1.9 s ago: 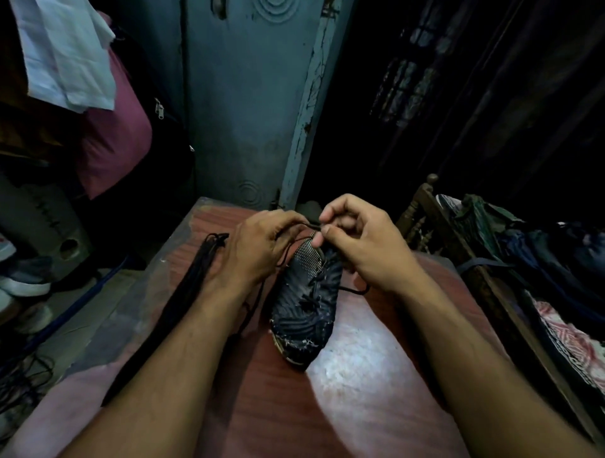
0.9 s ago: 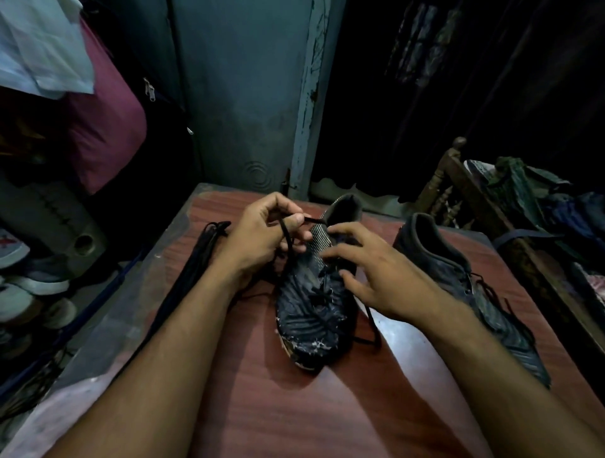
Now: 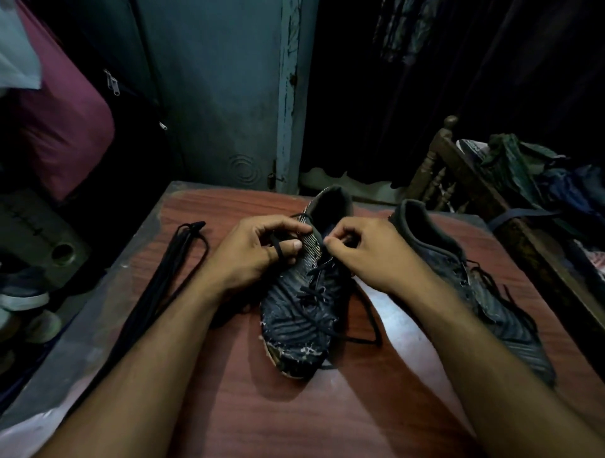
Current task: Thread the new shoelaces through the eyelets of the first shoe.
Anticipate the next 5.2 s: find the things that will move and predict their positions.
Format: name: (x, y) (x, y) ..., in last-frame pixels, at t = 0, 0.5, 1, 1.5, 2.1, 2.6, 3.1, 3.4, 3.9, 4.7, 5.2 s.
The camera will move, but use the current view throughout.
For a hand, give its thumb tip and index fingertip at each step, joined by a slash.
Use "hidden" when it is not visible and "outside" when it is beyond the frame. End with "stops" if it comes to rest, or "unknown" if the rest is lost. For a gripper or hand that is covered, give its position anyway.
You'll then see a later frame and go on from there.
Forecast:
black shoelace: (278, 248) (271, 257) (269, 255) (273, 264) (287, 270) (283, 270) (282, 268) (285, 265) (282, 266) (277, 254) (274, 251)
left hand: (300, 246)/(309, 233) (302, 249)/(304, 245) (299, 252)/(306, 246) (299, 262)/(300, 254) (303, 264)/(300, 263) (305, 265)/(302, 263) (310, 269)/(300, 263) (309, 260)/(302, 254) (306, 261)/(306, 252) (298, 241)/(305, 241) (300, 232)/(306, 239)
right hand: (326, 240)/(328, 249) (351, 244)/(335, 226) (338, 245)/(326, 239) (314, 262)/(312, 259) (310, 266)/(313, 255) (310, 266)/(315, 257) (311, 260)/(313, 255) (318, 254)/(318, 251) (328, 247)/(326, 254) (306, 269)/(312, 262) (315, 253)/(320, 257)

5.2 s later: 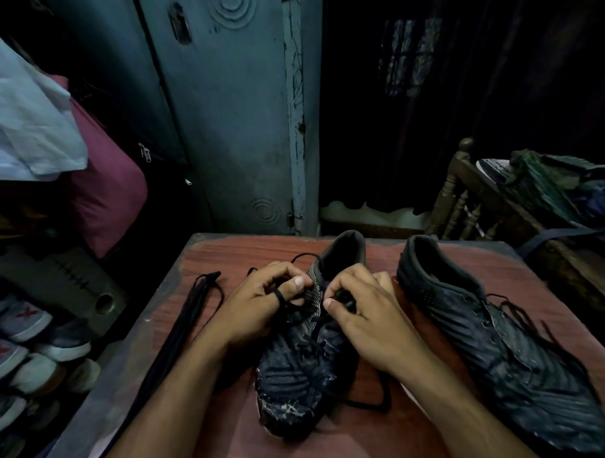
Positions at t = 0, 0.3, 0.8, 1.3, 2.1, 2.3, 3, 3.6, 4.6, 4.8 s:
worn black shoe with frayed toe: (310, 335) (311, 335) (315, 333) (318, 332) (320, 330) (322, 330) (321, 332) (325, 333) (332, 332) (336, 332)
black shoelace: (282, 299) (283, 303) (289, 314) (357, 276) (369, 280) (374, 295) (371, 305) (375, 299) (363, 294) (362, 295)
left hand: (305, 278)/(312, 285) (310, 289)/(312, 286) (318, 304)/(319, 282) (312, 285)/(321, 285) (304, 312)/(324, 295) (310, 315)/(322, 298) (323, 316)/(324, 311) (311, 289)/(323, 289) (322, 310)/(321, 304) (330, 317)/(325, 309)
right hand: (322, 299)/(328, 302) (335, 288)/(336, 294) (340, 277)/(337, 282) (404, 243)/(400, 243) (383, 250)/(379, 281) (429, 245)/(409, 262) (347, 312)/(359, 298) (349, 304)/(358, 302) (379, 271)/(379, 277) (381, 268)/(382, 274)

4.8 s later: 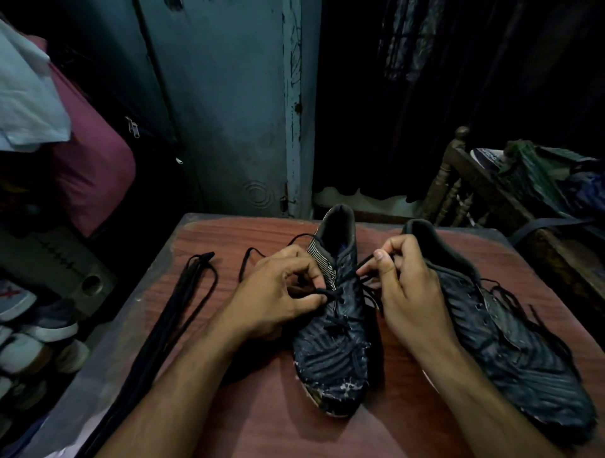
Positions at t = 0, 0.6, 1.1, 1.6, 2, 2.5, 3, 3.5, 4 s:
black shoelace: (359, 277) (332, 292) (328, 291) (325, 286) (327, 285) (327, 288) (326, 289) (326, 285) (325, 282)
left hand: (327, 298)/(322, 291) (314, 290)/(317, 282) (319, 294)/(324, 282) (318, 288)/(323, 273) (320, 287)/(327, 274) (322, 289)/(334, 266) (324, 292)/(348, 258) (318, 290)/(340, 261) (322, 287)/(328, 260)
right hand: (380, 250)/(380, 256) (352, 283)/(337, 285) (332, 292)/(340, 297) (334, 283)/(335, 285) (330, 282)/(330, 293) (329, 286)/(329, 292) (326, 285)/(324, 289) (329, 282)/(327, 284) (328, 275)/(335, 290)

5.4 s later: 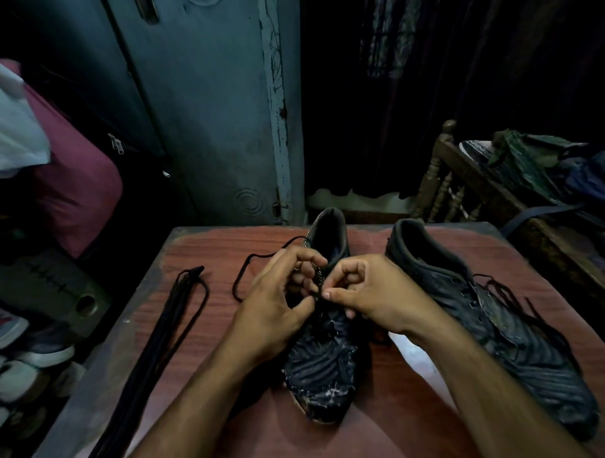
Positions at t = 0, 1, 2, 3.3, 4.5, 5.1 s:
black shoelace: (320, 297) (323, 293) (355, 278) (359, 258) (383, 287) (321, 282)
left hand: (312, 297)/(326, 265) (302, 297)/(321, 265) (295, 286)/(312, 260) (303, 275)/(324, 242) (277, 251)/(312, 269) (300, 285)/(294, 287)
right hand: (321, 293)/(326, 294) (334, 289)/(329, 275) (359, 250)/(326, 244) (353, 233)/(392, 269) (395, 235)/(404, 275) (348, 252)/(369, 294)

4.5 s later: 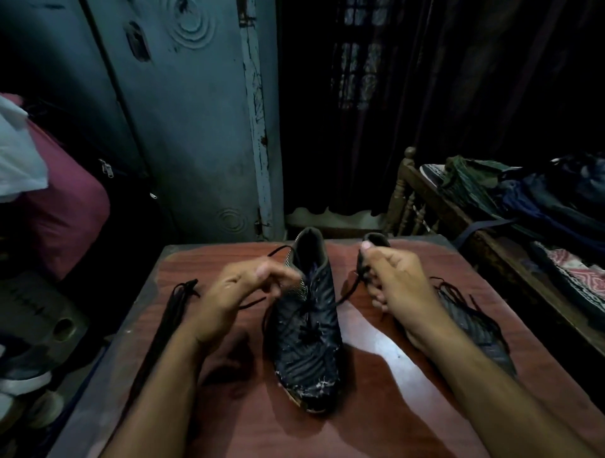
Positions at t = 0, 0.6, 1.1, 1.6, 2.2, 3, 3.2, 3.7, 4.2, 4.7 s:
black shoelace: (354, 286) (305, 285) (314, 285) (313, 288) (309, 287) (307, 294) (309, 293) (305, 294) (314, 284) (336, 289)
left hand: (271, 258)/(297, 274) (288, 288)/(283, 290) (313, 288)/(315, 266) (309, 292)/(316, 277) (299, 282)/(304, 276) (302, 294)/(300, 296) (305, 294)/(304, 293) stops
right hand: (361, 245)/(369, 276) (326, 260)/(343, 294) (321, 266)/(334, 297) (320, 264)/(332, 295) (319, 288)/(314, 271) (312, 289)/(312, 275) (314, 288)/(312, 274) (309, 291)/(314, 290) (324, 271)/(333, 277) (358, 241)/(359, 243)

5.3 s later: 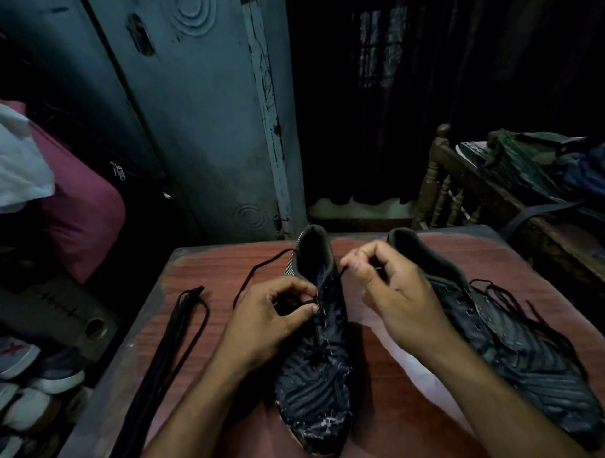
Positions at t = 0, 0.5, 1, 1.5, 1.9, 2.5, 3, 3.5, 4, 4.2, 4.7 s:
worn black shoe with frayed toe: (315, 342) (315, 342) (314, 342) (314, 342) (324, 339) (325, 351) (327, 348) (334, 346) (334, 348) (328, 348) (336, 352)
black shoelace: (340, 276) (352, 300) (352, 268) (353, 288) (357, 278) (353, 286) (334, 307) (345, 300) (345, 301) (356, 293) (281, 272)
left hand: (314, 308)/(316, 296) (315, 308)/(316, 297) (285, 306)/(319, 278) (281, 310)/(295, 284) (295, 312)/(315, 298) (319, 313)/(315, 320) (324, 315)/(324, 313) (325, 312)/(325, 305) (328, 309)/(327, 305) (284, 278)/(289, 250) (280, 279)/(282, 292)
right hand: (349, 256)/(353, 274) (346, 269)/(362, 270) (372, 244)/(366, 259) (403, 233)/(392, 247) (415, 230)/(401, 241) (331, 288)/(341, 288) (327, 297)/(347, 327) (332, 299)/(341, 311) (338, 300)/(336, 299) (348, 292)/(341, 288) (331, 294)/(330, 251)

